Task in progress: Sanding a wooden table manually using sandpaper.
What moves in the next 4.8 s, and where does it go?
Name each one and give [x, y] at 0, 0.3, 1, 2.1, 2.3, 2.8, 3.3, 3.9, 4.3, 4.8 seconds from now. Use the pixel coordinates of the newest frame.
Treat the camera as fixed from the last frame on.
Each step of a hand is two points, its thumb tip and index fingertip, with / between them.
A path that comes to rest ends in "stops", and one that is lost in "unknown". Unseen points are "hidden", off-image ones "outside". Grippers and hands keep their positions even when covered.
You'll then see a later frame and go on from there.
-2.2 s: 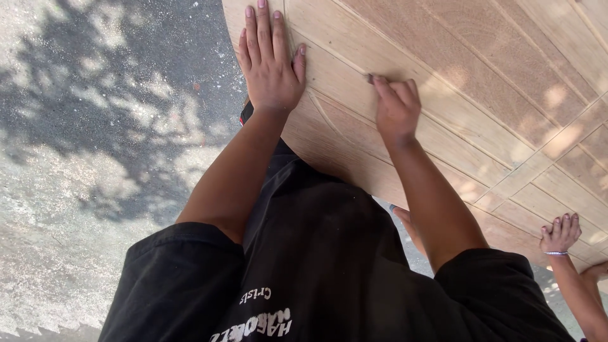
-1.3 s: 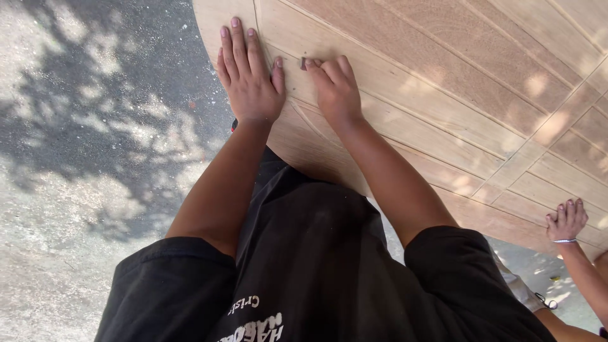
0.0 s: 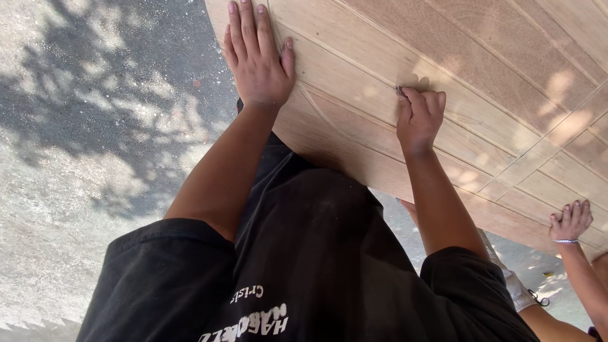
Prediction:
folded purple-brown sandpaper: [400, 91] [399, 91] [390, 95] [391, 83] [381, 82] [405, 94] [373, 77] [396, 92] [356, 69] [380, 81]
left hand: [288, 38]/[260, 7] [288, 38]/[260, 10] [289, 39]/[265, 15] [287, 34]/[266, 19] [285, 35]/[264, 19] [282, 34]/[262, 18] [281, 35]/[254, 12] [282, 38]/[255, 12] [287, 38]/[263, 15] [281, 38]/[259, 17]
right hand: [403, 93]/[402, 88] [399, 91]/[399, 86] [387, 88]/[386, 83] [388, 75]/[387, 70] [381, 72]/[379, 67] [402, 88]/[401, 81] [377, 70]/[373, 66] [396, 87]/[395, 82] [361, 64]/[358, 61] [379, 72]/[376, 68]

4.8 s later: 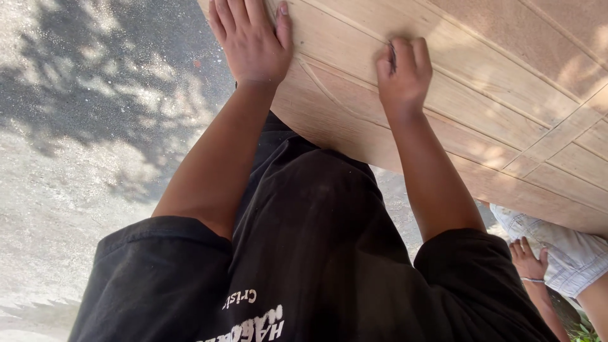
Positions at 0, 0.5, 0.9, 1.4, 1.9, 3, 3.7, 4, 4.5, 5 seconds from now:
folded purple-brown sandpaper: [392, 58] [410, 68] [356, 43] [370, 48] [364, 39] hidden [333, 25] outside [292, 4] [342, 37]
left hand: [280, 8]/outside [284, 8]/outside [284, 9]/outside [275, 7]/outside [276, 8]/outside [275, 18]/outside [276, 17]/outside [279, 15]/outside [273, 14]/outside [269, 19]/outside
right hand: [392, 47]/[389, 42] [407, 57]/[406, 53] [360, 33]/[352, 29] [368, 36]/[363, 31] [361, 28]/[356, 21] unknown

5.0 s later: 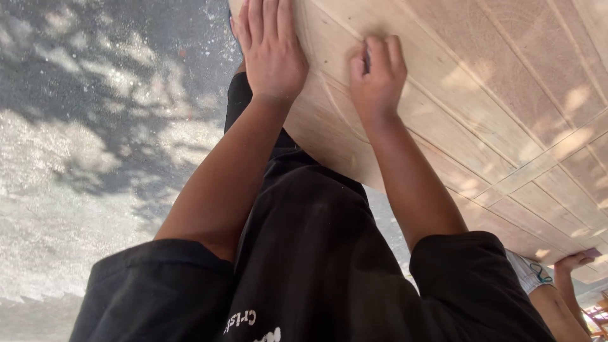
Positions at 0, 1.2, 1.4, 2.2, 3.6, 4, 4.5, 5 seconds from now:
folded purple-brown sandpaper: [367, 58] [371, 137] [375, 141] [415, 143] [430, 117] [412, 106] [419, 105] [425, 107]
left hand: [295, 30]/outside [344, 50]/[326, 14] [361, 73]/[355, 38] [370, 79]/[357, 46] [350, 49]/[343, 15] stops
right hand: [368, 44]/[364, 39] [365, 137]/[369, 133] [365, 138]/[369, 136] [407, 140]/[409, 137] [436, 120]/[426, 113] [419, 108]/[412, 100] [423, 110]/[414, 100] [431, 116]/[420, 104]

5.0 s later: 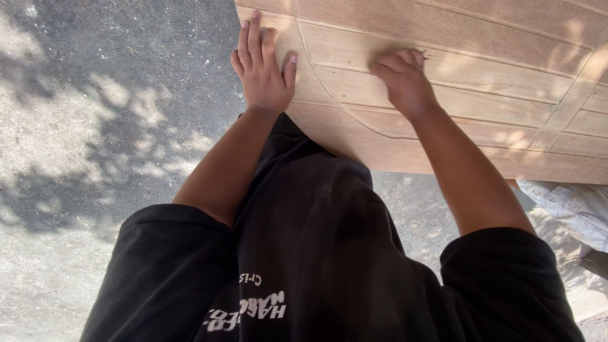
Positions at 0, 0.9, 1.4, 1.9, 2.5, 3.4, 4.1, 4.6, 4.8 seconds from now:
folded purple-brown sandpaper: [373, 70] [351, 71] [325, 72] [335, 69] [334, 70] [389, 81] [418, 86] [382, 80] [376, 80]
right hand: [382, 75]/[367, 70] [361, 73]/[348, 69] [336, 71]/[326, 69] [344, 70]/[334, 70] [348, 73]/[335, 70] [390, 82]/[382, 80] [418, 87]/[414, 83] [385, 80]/[378, 77] [378, 79]/[372, 76]

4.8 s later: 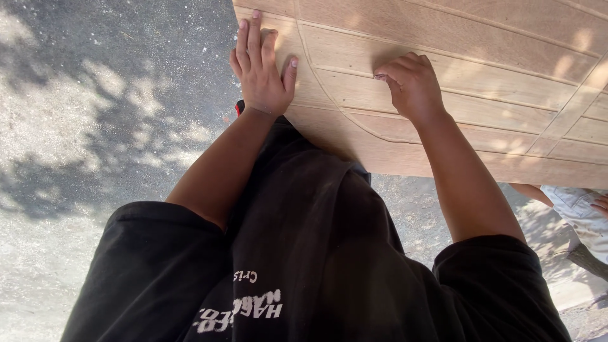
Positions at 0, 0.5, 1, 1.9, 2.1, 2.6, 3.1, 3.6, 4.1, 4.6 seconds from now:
folded purple-brown sandpaper: [382, 77] [385, 78] [386, 79] [386, 63] [408, 105] [397, 132] [394, 95] [395, 95] [391, 97] [405, 97]
left hand: [294, 54]/[275, 32] [294, 55]/[275, 32] [294, 53]/[274, 32] [297, 54]/[274, 31] [310, 72]/[302, 63] [381, 135]/[383, 117] [401, 100]/[403, 96] [388, 94]/[386, 94] [387, 94]/[391, 99] [395, 92]/[396, 97]
right hand: [384, 76]/[378, 74] [382, 78]/[384, 75] [386, 79]/[384, 76] [379, 62]/[387, 50] [417, 84]/[431, 75] [411, 142]/[422, 130] [433, 142]/[447, 137] [448, 140]/[464, 136] stops

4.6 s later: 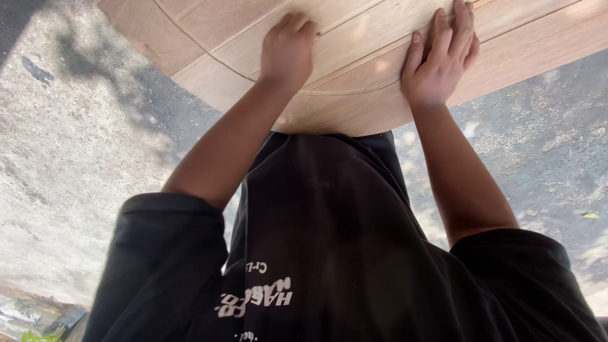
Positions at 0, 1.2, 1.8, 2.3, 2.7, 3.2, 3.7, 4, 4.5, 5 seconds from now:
folded purple-brown sandpaper: [316, 35] [324, 38] [327, 33] [258, 67] [289, 46] [283, 45] [323, 31] [338, 31] [366, 27] [369, 29]
left hand: [303, 39]/[305, 43] [308, 39]/[315, 44] [314, 36]/[319, 37] [255, 66]/[255, 68] [299, 41]/[304, 45] [309, 40]/[313, 43] [336, 32]/[346, 30] [330, 36]/[334, 38] [357, 29]/[365, 29] [361, 26]/[366, 28]
right hand: [415, 33]/[433, 15] [415, 37]/[434, 19] [416, 36]/[433, 18] [414, 40]/[435, 21] [416, 42]/[436, 23] [417, 43]/[435, 26] [413, 44]/[432, 27] [413, 46]/[433, 28] [413, 51]/[434, 34] [412, 50]/[434, 34]

